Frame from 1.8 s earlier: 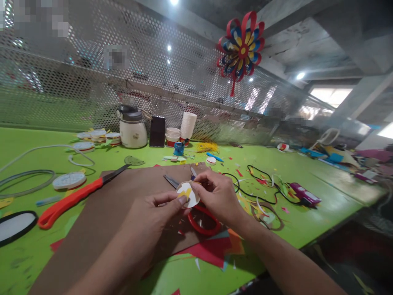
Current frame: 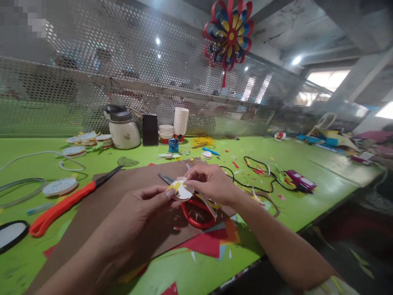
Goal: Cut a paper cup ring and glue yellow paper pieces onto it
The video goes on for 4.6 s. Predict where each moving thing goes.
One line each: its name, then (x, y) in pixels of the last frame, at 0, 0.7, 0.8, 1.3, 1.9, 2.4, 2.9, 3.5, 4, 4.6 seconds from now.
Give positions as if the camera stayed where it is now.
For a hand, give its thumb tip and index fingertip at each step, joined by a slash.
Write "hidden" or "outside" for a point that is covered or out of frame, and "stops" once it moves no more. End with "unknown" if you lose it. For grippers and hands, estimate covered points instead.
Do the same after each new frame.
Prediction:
white paper cup ring: (182, 189) (189, 198) (188, 200) (189, 200) (182, 194) (185, 198) (186, 197) (181, 185) (176, 184) (172, 182)
blue hot glue gun: (200, 183) (200, 183) (200, 183) (200, 183) (200, 183) (200, 183) (200, 183) (200, 183) (197, 183) (215, 158)
small yellow paper piece: (174, 187) (180, 191) (180, 192) (179, 193) (177, 188) (180, 192) (181, 191) (175, 187) (170, 182) (164, 178)
left hand: (185, 195)/(183, 195) (186, 199)/(181, 196) (186, 201)/(183, 198) (181, 199)/(181, 198) (183, 195)/(185, 192) (186, 199)/(187, 196) (186, 198)/(192, 197) (180, 191)/(183, 189) unknown
right hand: (188, 183)/(187, 186) (195, 184)/(194, 190) (195, 185)/(194, 191) (196, 181)/(195, 186) (182, 192)/(182, 191) (181, 195)/(178, 192) (183, 196)/(178, 192) (197, 168)/(194, 168) (211, 194)/(202, 188) (211, 169)/(208, 173)

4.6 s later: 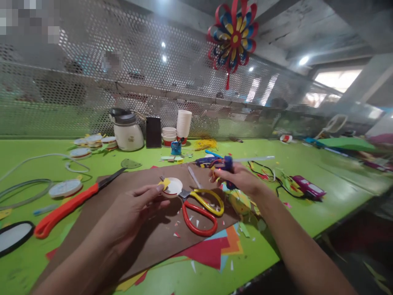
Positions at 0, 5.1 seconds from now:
blue hot glue gun: (217, 163) (212, 175)
right hand: (213, 174)/(210, 178) (210, 183)/(210, 186)

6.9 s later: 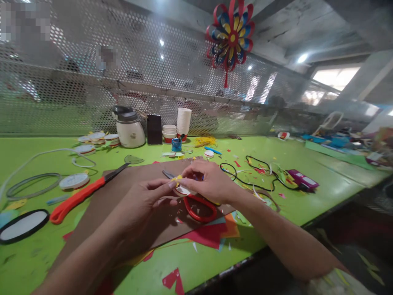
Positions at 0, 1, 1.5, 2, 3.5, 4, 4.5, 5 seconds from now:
white paper cup ring: (183, 187) (186, 187) (187, 190) (187, 190) (188, 192) (188, 193) stops
small yellow paper piece: (177, 179) (178, 181) (181, 182) (181, 181) hidden (183, 184) stops
right hand: (181, 181)/(184, 184) (195, 173)/(196, 177) (194, 179)/(193, 184) (192, 180)/(191, 183) (193, 181)/(192, 185) (191, 181)/(193, 186) (193, 185)/(193, 189) (193, 186)/(192, 189)

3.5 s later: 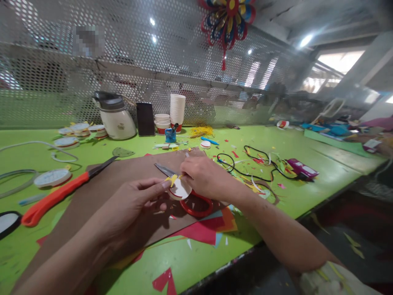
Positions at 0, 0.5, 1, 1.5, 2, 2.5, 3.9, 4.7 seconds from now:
white paper cup ring: (180, 187) (179, 188) (180, 189) (181, 191) (181, 192) (182, 195) (177, 191) (180, 192)
right hand: (185, 175)/(185, 179) (184, 175)/(186, 180) (187, 179)/(186, 184) (187, 180)/(185, 184) (188, 183)/(182, 183) (188, 184)/(186, 188) (184, 178)/(187, 184) (191, 185)/(187, 189)

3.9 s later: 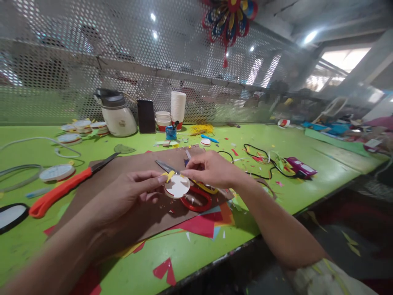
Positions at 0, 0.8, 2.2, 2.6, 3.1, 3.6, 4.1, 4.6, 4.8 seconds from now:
white paper cup ring: (177, 186) (179, 188) (178, 188) (169, 179) (170, 185) (172, 190) (169, 189) (161, 180) (162, 179)
small yellow paper piece: (168, 175) (172, 178) (172, 178) (161, 170) (161, 173) (167, 177) (181, 160) (169, 184) (169, 181)
left hand: (170, 180)/(168, 181) (175, 181)/(172, 188) (173, 181)/(173, 185) (163, 173)/(163, 178) (162, 177)/(165, 182) (166, 184)/(169, 189) (164, 179)/(166, 185) (153, 171)/(154, 175) (154, 171)/(156, 174)
right hand: (183, 174)/(187, 180) (190, 181)/(186, 185) (190, 180)/(185, 186) (211, 137)/(216, 151) (187, 148)/(188, 158) (168, 179)/(174, 185) (184, 162)/(187, 163) (170, 186)/(175, 185) (166, 186)/(175, 184)

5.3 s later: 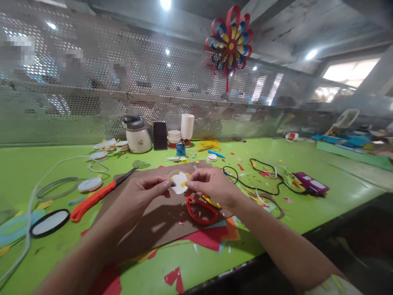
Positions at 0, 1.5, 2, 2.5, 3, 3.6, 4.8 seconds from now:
white paper cup ring: (179, 183) (185, 201) (182, 195) (177, 180) (159, 164) (174, 184) hidden
blue hot glue gun: (207, 184) (207, 184) (207, 184) (207, 184) (207, 184) (204, 181) (207, 170)
small yellow paper piece: (184, 184) (184, 195) (180, 189) (170, 174) (151, 158) (169, 179) hidden
left hand: (173, 185)/(174, 189) (188, 199)/(188, 202) (185, 192)/(185, 196) (171, 180)/(171, 178) (155, 164)/(154, 165) (172, 182)/(173, 182) unknown
right hand: (183, 186)/(189, 188) (188, 192)/(189, 195) (206, 167)/(207, 171) (226, 161)/(222, 155) (222, 183)/(216, 177) (205, 185)/(204, 180) (208, 180)/(206, 184)

